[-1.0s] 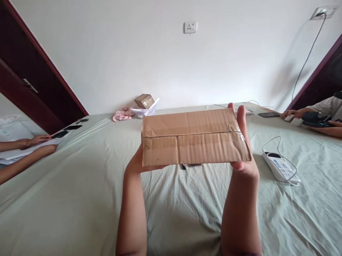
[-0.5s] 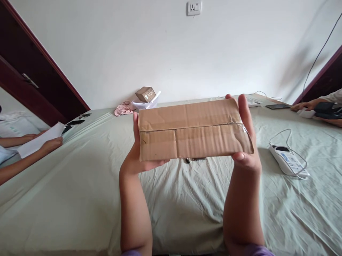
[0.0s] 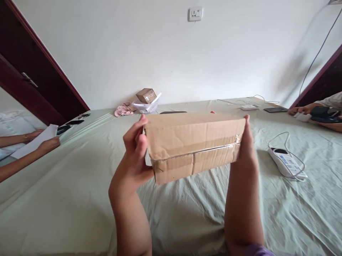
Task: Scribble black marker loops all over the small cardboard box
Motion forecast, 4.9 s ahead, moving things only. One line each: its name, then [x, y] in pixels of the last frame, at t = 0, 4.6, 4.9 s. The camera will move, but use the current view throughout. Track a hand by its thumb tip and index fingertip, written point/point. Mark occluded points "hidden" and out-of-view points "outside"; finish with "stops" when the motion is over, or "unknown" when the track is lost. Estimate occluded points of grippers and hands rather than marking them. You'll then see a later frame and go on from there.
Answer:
small cardboard box with black scribbles: [193, 146] [177, 129] [172, 132]

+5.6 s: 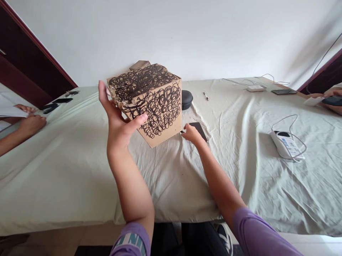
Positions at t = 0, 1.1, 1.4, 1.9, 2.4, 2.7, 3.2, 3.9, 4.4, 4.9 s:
small cardboard box with black scribbles: [149, 103] [156, 119] [160, 128] [159, 127] [157, 127] [158, 120] [161, 123] [162, 123] [169, 125] [169, 125]
black marker pen: [184, 131] [195, 109] [192, 123] [187, 132] [186, 132] [190, 126] [182, 134] [183, 133] [195, 115] [216, 114]
black marker cap: hidden hidden [180, 128] [180, 128] [180, 128] [180, 128] hidden hidden [177, 110] [168, 108]
left hand: [148, 116]/[105, 78] [143, 109]/[127, 96] [151, 113]/[142, 105] [151, 114]/[147, 109] [148, 116]/[143, 106] [154, 124]/[136, 102] [155, 127]/[141, 103] [156, 127]/[142, 104] [164, 102]/[166, 101] [162, 103]/[163, 105]
right hand: [184, 135]/[183, 130] [197, 107]/[192, 101] [183, 113]/[179, 115] [179, 127]/[178, 131] [177, 127]/[177, 131] [183, 123]/[181, 121] [183, 135]/[177, 129] [183, 133]/[179, 126] [181, 118]/[188, 103] [209, 103]/[201, 106]

